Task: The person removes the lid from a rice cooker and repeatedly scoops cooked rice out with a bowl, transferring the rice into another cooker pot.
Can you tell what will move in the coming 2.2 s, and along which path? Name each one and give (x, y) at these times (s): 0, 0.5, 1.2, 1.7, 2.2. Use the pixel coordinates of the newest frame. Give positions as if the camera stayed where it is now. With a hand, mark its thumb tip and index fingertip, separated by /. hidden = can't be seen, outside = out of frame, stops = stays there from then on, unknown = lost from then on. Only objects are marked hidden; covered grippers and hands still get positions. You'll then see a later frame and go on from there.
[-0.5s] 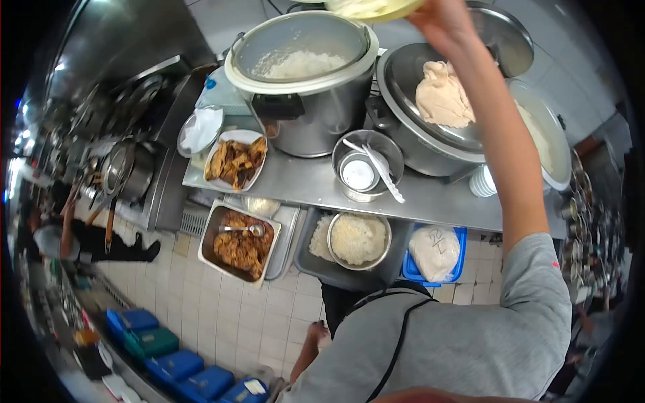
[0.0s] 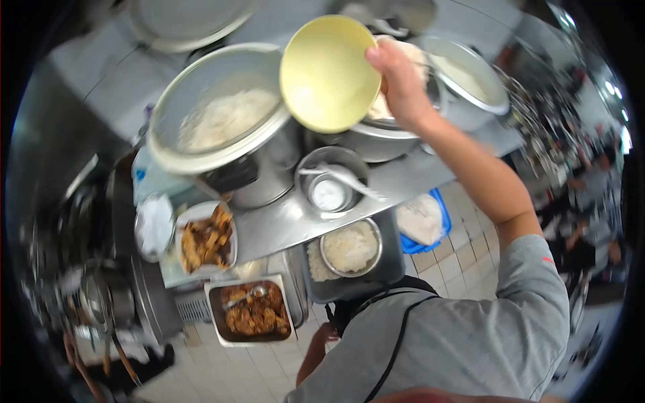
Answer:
yellow plastic bowl: (330, 74) (515, 171) (544, 147) (466, 62) (491, 88)
left hand: (339, 326)/(341, 331) (368, 330)/(365, 331) (451, 245)/(441, 252) (492, 131)/(481, 137) (483, 96)/(472, 103)
right hand: (367, 48)/(366, 68) (540, 172)/(521, 157) (552, 155)/(551, 150) (468, 70)/(469, 59) (498, 94)/(487, 84)

